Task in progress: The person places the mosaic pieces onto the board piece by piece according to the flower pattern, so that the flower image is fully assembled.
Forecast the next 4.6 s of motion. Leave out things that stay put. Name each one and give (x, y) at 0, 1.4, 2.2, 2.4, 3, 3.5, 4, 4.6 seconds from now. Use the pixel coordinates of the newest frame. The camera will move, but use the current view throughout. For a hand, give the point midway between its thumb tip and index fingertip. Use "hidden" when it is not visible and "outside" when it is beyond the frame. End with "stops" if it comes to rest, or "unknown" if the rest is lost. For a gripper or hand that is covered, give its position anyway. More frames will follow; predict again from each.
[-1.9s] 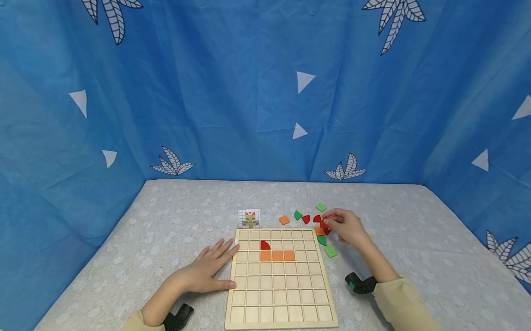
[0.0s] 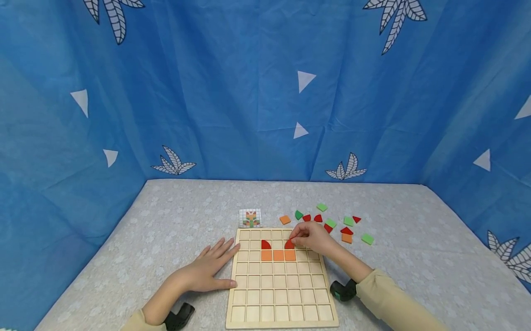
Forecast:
orange square tile: (347, 238) (347, 238) (347, 238) (347, 238) (346, 237) (344, 239) (319, 232) (285, 259)
right hand: (290, 243) (299, 232) (342, 231) (342, 234) (347, 239) (346, 236) (323, 232) (288, 258)

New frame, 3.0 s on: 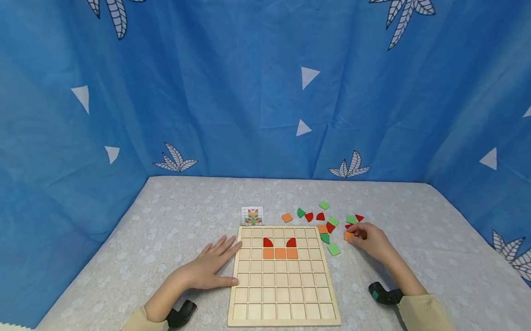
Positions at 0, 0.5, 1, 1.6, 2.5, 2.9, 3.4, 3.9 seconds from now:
orange square tile: (348, 236) (347, 238) (322, 231) (287, 258) (282, 265) stops
right hand: (349, 238) (349, 235) (325, 231) (290, 257) (283, 263) (282, 263) (285, 255) (325, 237)

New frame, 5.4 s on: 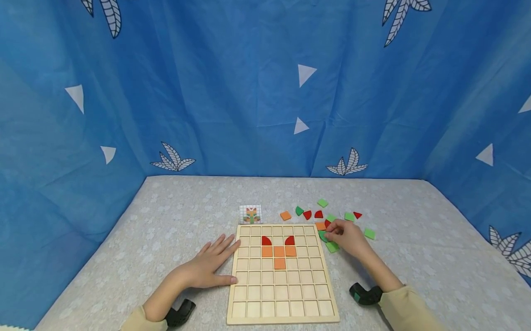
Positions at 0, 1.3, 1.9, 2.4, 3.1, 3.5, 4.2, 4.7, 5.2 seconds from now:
dark green quarter-circle tile: (324, 235) (286, 249) (271, 261) stops
right hand: (327, 236) (288, 250) (273, 259) (271, 259) (269, 261) (267, 264) (266, 262) (282, 236) (302, 210)

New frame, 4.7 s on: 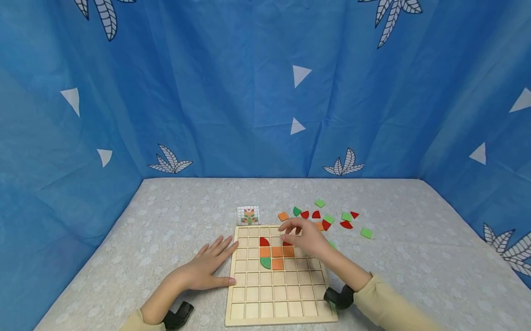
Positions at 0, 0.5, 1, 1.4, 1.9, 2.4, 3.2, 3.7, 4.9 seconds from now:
dark green quarter-circle tile: (296, 211) (296, 211) (296, 210) (296, 211) (295, 213) (296, 216) (293, 242) (291, 258) (289, 262)
right hand: (280, 237) (300, 210) (297, 213) (297, 214) (298, 215) (298, 219) (292, 241) (291, 257) (290, 258)

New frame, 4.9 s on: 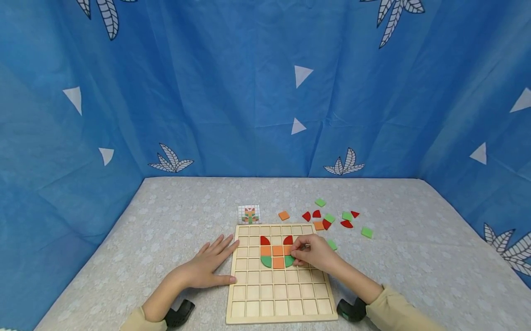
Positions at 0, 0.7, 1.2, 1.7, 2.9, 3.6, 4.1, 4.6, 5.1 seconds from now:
red quarter-circle tile: (326, 224) (326, 224) (326, 224) (327, 224) (326, 225) (315, 228) (299, 244) (280, 260) (275, 264)
right hand: (291, 258) (314, 227) (326, 222) (326, 227) (327, 225) (313, 226) (299, 242) (283, 258) (271, 263)

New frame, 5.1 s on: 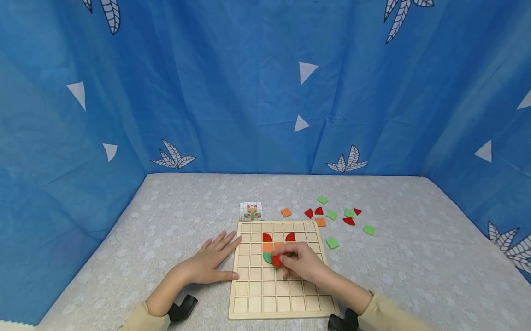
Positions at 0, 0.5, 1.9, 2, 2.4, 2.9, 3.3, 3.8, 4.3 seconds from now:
red quarter-circle tile: (277, 261) (270, 269) (267, 273) stops
right hand: (273, 260) (268, 268) (264, 272) (266, 272) (271, 268) (315, 222) (351, 217) (348, 223) (351, 224)

